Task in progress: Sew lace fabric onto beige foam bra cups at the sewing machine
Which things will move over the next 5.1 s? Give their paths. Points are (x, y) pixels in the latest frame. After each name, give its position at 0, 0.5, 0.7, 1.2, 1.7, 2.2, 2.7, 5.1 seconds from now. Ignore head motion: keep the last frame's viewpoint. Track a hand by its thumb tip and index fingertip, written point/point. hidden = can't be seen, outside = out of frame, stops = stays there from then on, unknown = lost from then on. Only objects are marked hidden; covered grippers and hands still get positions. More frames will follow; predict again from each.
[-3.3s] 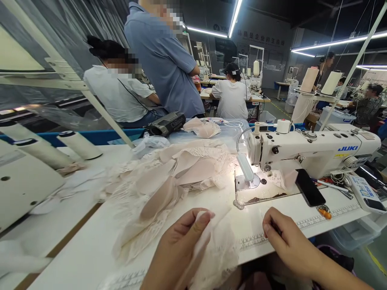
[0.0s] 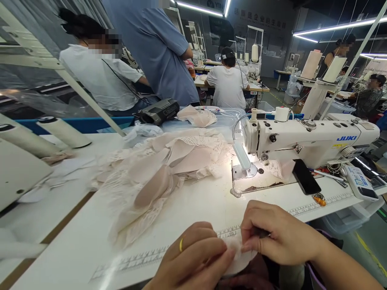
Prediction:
beige foam bra cup with lace: (238, 256) (235, 259) (235, 260) (229, 234) (238, 191) (238, 187) (238, 186) (244, 186)
dark metal thread snips: (261, 233) (258, 229) (258, 228) (284, 179) stops
right hand: (242, 245)/(245, 251) (244, 237)/(246, 239) (239, 257)/(244, 258) (251, 210)/(249, 191) (251, 187)/(251, 190) (255, 181)/(254, 184) (255, 181)/(251, 183) (252, 190)/(251, 193)

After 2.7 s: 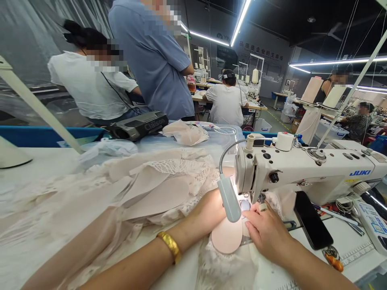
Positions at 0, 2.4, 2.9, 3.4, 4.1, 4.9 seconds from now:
beige foam bra cup with lace: (227, 233) (235, 237) (238, 231) (237, 234) (245, 224) (238, 231)
right hand: (250, 223)/(245, 225) (246, 245)/(244, 249) (250, 234)/(241, 236) (254, 242)/(242, 247) (258, 215)/(254, 221) (257, 223)/(250, 218)

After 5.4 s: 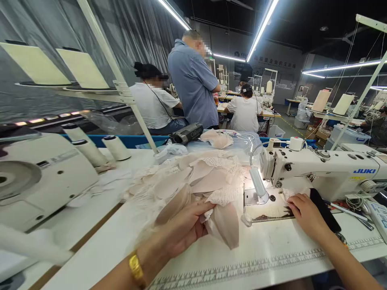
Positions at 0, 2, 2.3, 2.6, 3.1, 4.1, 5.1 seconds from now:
beige foam bra cup with lace: (225, 217) (238, 205) (239, 203) (238, 209) (240, 221) (239, 221) (234, 221)
beige foam bra cup with lace: (293, 196) (262, 211) (262, 210) (263, 209) (265, 209) (258, 208) (253, 205)
left hand: (221, 202)/(219, 201) (234, 194)/(234, 194) (235, 189)/(234, 193) (232, 204)/(230, 191) (237, 225)/(245, 216) (234, 219)/(244, 219) (228, 211)/(235, 205)
right hand: (291, 202)/(286, 205) (259, 245)/(261, 258) (256, 248)/(263, 261) (253, 251)/(259, 261) (256, 253)/(259, 260) (256, 247)/(250, 233) (261, 223)/(253, 212)

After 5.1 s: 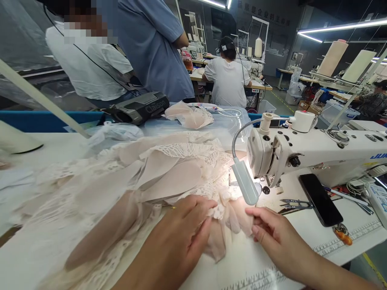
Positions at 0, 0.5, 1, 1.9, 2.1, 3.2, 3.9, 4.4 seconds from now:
beige foam bra cup with lace: (216, 230) (219, 228) (215, 233) (208, 226) stops
beige foam bra cup with lace: (242, 217) (244, 220) (241, 223) (273, 280) (258, 272) outside outside outside
dark metal thread snips: (296, 205) (296, 205) (296, 205) (296, 205) (296, 205) (280, 248) (271, 278) (267, 275)
left hand: (207, 220)/(217, 208) (220, 223)/(231, 216) (209, 228)/(226, 218) outside/(266, 271) (247, 283)/(239, 243) (250, 274)/(247, 276) (247, 267)/(244, 268) (249, 270)/(245, 271)
right hand: (254, 228)/(243, 213) (258, 219)/(249, 214) (254, 225)/(246, 220) (291, 235)/(290, 251) (281, 257)/(279, 240) (278, 248)/(271, 244) outside/(264, 275) (273, 288)/(264, 274)

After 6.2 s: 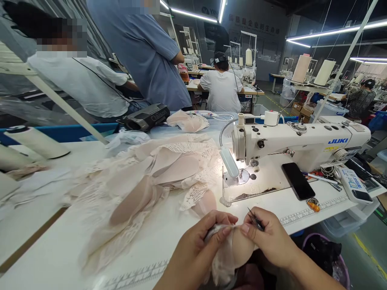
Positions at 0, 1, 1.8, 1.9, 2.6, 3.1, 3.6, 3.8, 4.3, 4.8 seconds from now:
beige foam bra cup with lace: (235, 248) (229, 248) (232, 245) (232, 244) (228, 248) (229, 248) (240, 245) (243, 238) (232, 257) (232, 258)
dark metal thread snips: (256, 220) (242, 224) (252, 223) (252, 223) (241, 225) (241, 226) (265, 220) (262, 215) (250, 227) (261, 221)
left hand: (230, 223)/(232, 229) (231, 227)/(232, 233) (230, 223)/(232, 230) (229, 224)/(231, 229) (229, 227)/(230, 233) (229, 227)/(230, 235) (224, 222)/(228, 228) (231, 239)/(229, 216) (231, 227)/(232, 224) (231, 227)/(232, 229)
right hand: (239, 225)/(247, 234) (243, 231)/(239, 223) (241, 229)/(243, 224) (243, 230)/(242, 224) (244, 229)/(240, 224) (243, 231)/(242, 234) (244, 226)/(255, 235) (249, 218)/(251, 229) (241, 228)/(241, 227) (246, 215)/(247, 224)

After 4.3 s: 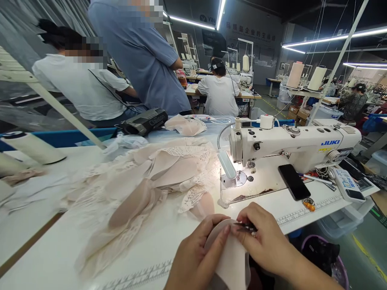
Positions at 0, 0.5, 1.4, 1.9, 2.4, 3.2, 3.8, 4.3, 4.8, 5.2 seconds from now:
beige foam bra cup with lace: (230, 256) (230, 257) (241, 233) (225, 247) (225, 252) (229, 255) (227, 257) (228, 258) (230, 241) (225, 257)
dark metal thread snips: (248, 227) (258, 220) (266, 213) (258, 279) (248, 256) (236, 230) (236, 231) (233, 231) (262, 225) (250, 234)
left hand: (229, 226)/(230, 224) (229, 227)/(230, 229) (231, 234)/(230, 220) (227, 231)/(226, 237) (225, 228)/(224, 234) (235, 233)/(231, 238) (233, 232)/(230, 235) (232, 233)/(230, 238) (223, 228)/(221, 236) (236, 249)/(235, 252)
right hand: (239, 228)/(239, 227) (244, 215)/(244, 224) (249, 211)/(249, 221) (237, 271)/(235, 240) (245, 228)/(244, 223) (241, 236)/(236, 225) (242, 237)/(237, 225) (242, 239)/(234, 226) (252, 229)/(255, 238) (233, 254)/(240, 247)

